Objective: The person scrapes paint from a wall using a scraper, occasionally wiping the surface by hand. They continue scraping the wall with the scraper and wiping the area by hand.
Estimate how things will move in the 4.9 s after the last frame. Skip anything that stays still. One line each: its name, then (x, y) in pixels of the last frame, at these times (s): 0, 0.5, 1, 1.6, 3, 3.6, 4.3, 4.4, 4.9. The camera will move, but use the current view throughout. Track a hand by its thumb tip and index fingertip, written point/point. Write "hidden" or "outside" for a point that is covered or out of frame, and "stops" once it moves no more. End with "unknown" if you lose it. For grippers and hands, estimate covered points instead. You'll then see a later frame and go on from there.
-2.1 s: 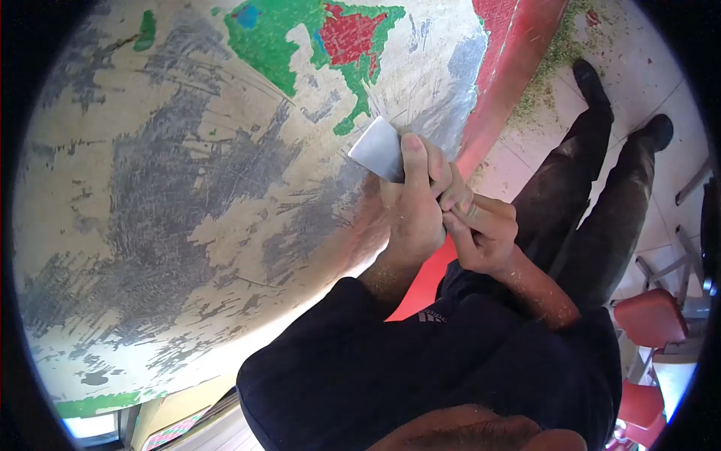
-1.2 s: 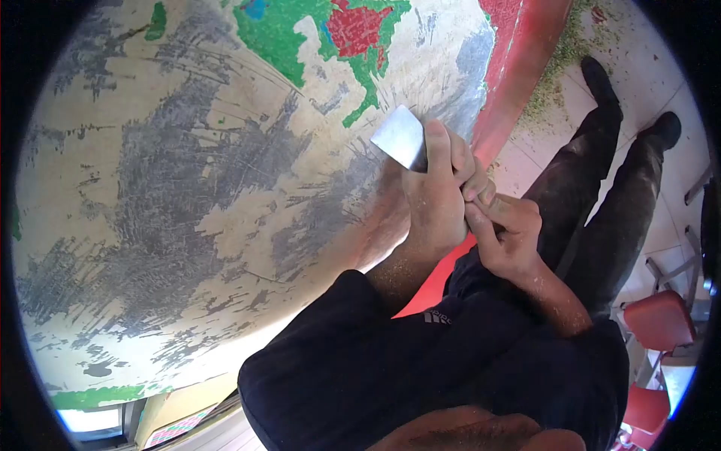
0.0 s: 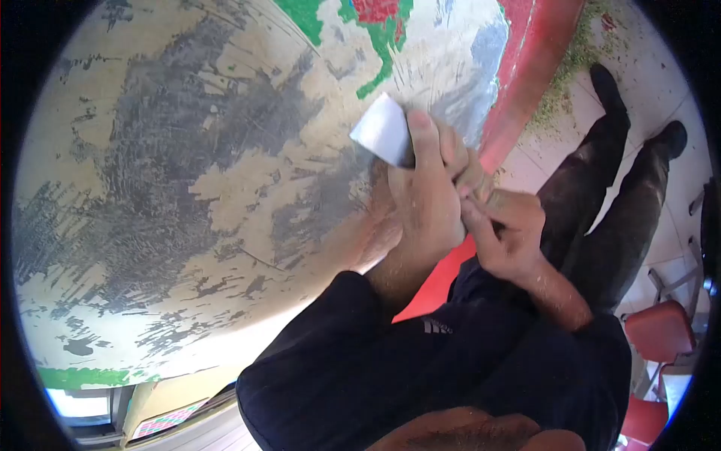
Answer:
metal paint scraper with pale handle: (398, 142) (386, 138) (411, 84) (424, 84) (391, 102) (381, 111) (412, 119) (417, 117) (403, 136)
left hand: (406, 106)/(444, 150) (398, 102)/(436, 154) (422, 50)/(462, 113) (430, 50)/(473, 107) (400, 53)/(443, 106) (388, 71)/(433, 124) (429, 83)/(461, 135) (426, 80)/(457, 130) (410, 93)/(447, 148)
right hand: (461, 204)/(464, 211) (460, 198)/(456, 201) (478, 164)/(472, 163) (488, 179)/(489, 177) (469, 173)/(462, 160) (462, 184)/(455, 177) (478, 183)/(487, 200) (478, 182)/(484, 199) (467, 191)/(474, 207)

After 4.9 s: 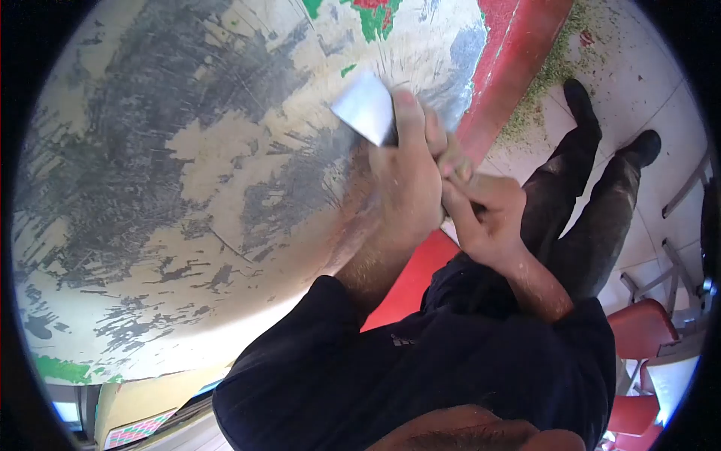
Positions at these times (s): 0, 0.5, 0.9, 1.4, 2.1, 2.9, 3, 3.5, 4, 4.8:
metal paint scraper with pale handle: (381, 122) (351, 87) (403, 113) (466, 26) hidden hidden hidden (677, 290) (655, 332) (638, 286)
left hand: (392, 77)/(424, 132) (351, 48)/(402, 102) (419, 83)/(444, 128) (474, 21)/(484, 32) (510, 265)/(504, 261) (554, 349)/(557, 350) (559, 353)/(563, 354) (533, 352)/(542, 342) (493, 336)/(494, 331) (266, 286)/(178, 308)
right hand: (442, 179)/(449, 196) (434, 172)/(434, 182) (456, 182)/(447, 188) (511, 95)/(486, 104) unknown

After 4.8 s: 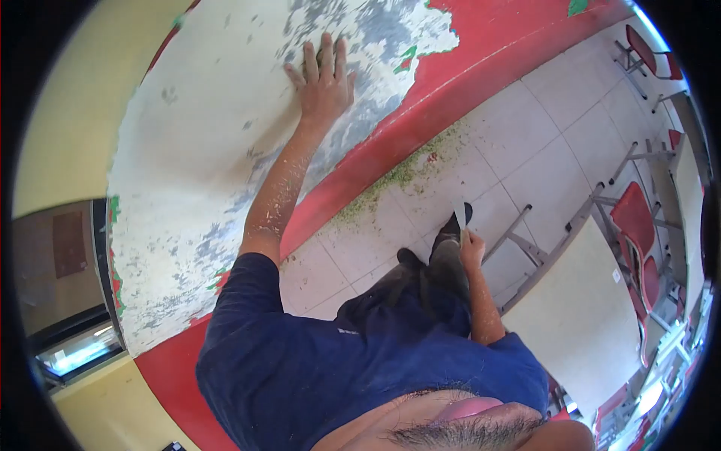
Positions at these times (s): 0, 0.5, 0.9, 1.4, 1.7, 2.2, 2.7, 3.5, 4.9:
metal paint scraper with pale handle: (462, 225) (500, 145) (491, 125) (472, 124) (504, 130) (540, 203) (524, 144) (469, 113) (417, 91)
left hand: (356, 77)/(350, 44) (404, 25)/(425, 5) (330, 110)/(357, 90) (318, 11)/outside (405, 3)/outside (359, 137)/(359, 132) (414, 12)/(469, 25) (406, 64)/(403, 43) (408, 83)/(423, 80)
right hand: (466, 230)/(463, 234) (502, 149)/(498, 154) (493, 130)/(487, 137) (478, 128)/(470, 136) (509, 133)/(500, 140) (541, 210)/(530, 212) (530, 149)/(518, 150) (477, 127)/(472, 118) (427, 107)/(424, 97)

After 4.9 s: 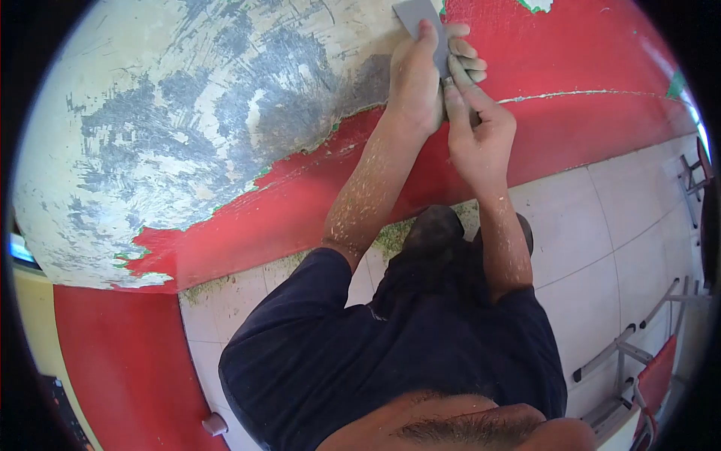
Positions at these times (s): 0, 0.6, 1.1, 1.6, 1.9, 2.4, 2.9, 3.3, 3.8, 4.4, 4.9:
metal paint scraper with pale handle: (437, 47) (420, 7) outside (433, 11) (427, 11) (430, 11) (449, 36) outside outside (402, 11) outside
left hand: (417, 22)/(459, 33) outside/(455, 18) outside/(481, 11) (438, 12)/(467, 37) (430, 4)/(459, 28) (440, 3)/(469, 32) (432, 1)/(463, 21) outside/(466, 19) outside (418, 1)/(445, 28) outside/(451, 14)
right hand: (451, 94)/(451, 69) (455, 79)/(452, 56) (468, 77)/(466, 50) (470, 86)/(465, 69) (460, 77)/(456, 69) (462, 81)/(458, 66) (471, 92)/(478, 55) (457, 80)/(460, 51) (432, 62)/(430, 36) (449, 91)/(445, 64) (457, 87)/(452, 58)

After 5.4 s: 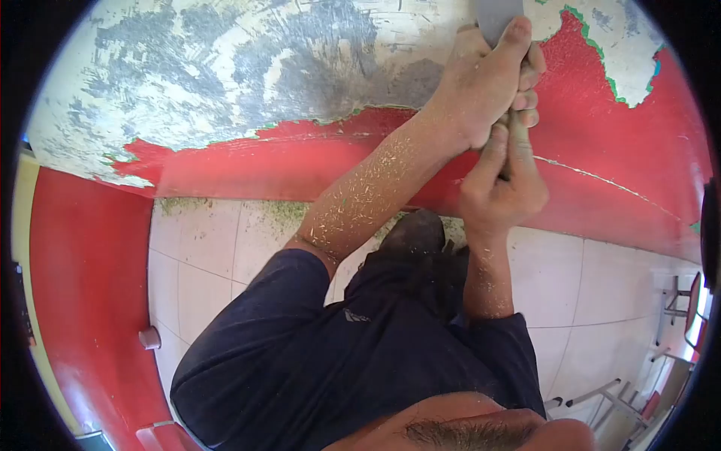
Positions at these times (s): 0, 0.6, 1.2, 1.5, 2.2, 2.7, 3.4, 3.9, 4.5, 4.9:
metal paint scraper with pale handle: (497, 25) (482, 35) (493, 32) (492, 28) outside (505, 6) (504, 28) (518, 26) (495, 9) outside
left hand: (521, 22)/(531, 69) (507, 31)/(517, 74) (521, 28)/(526, 69) (513, 19)/(516, 70) outside/(505, 38) (530, 0)/(536, 52) (527, 14)/(539, 64) (562, 31)/(556, 78) (521, 4)/(532, 55) outside/(516, 37)
right hand: (501, 132)/(513, 100) (491, 145)/(500, 113) (481, 130)/(507, 105) (487, 125)/(514, 97) (487, 111)/(499, 80) (500, 124)/(523, 95) (500, 136)/(526, 101) (512, 139)/(535, 108) (499, 123)/(519, 94) (485, 118)/(502, 93)

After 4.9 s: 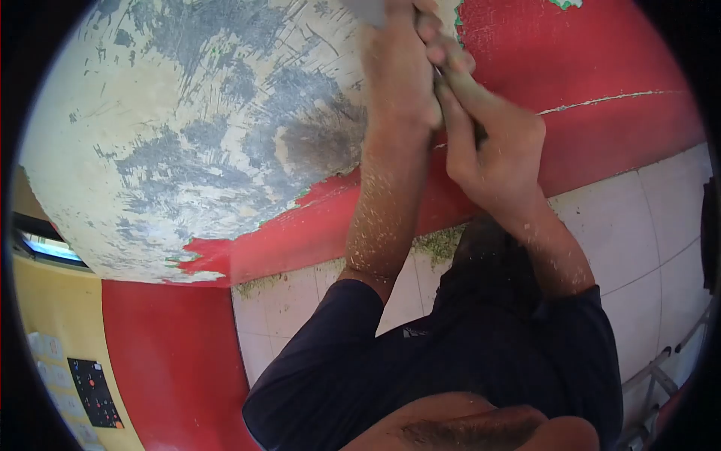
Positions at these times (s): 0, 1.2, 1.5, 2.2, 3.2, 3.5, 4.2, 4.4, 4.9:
metal paint scraper with pale handle: (372, 12) (412, 12) outside outside (423, 19) (424, 26) outside (412, 25) (417, 28)
left hand: outside/(425, 20) outside/(466, 27) outside/(471, 16) outside/(484, 1) (442, 7)/(473, 36) (443, 8)/(471, 30) outside/(457, 11) (432, 16)/(463, 45) (432, 24)/(469, 44)
right hand: (445, 106)/(443, 76) (474, 107)/(472, 74) (487, 90)/(483, 57) (497, 87)/(489, 55) (477, 107)/(472, 89) (475, 103)/(470, 95) (462, 95)/(455, 73) (465, 115)/(460, 99) (467, 111)/(459, 99)

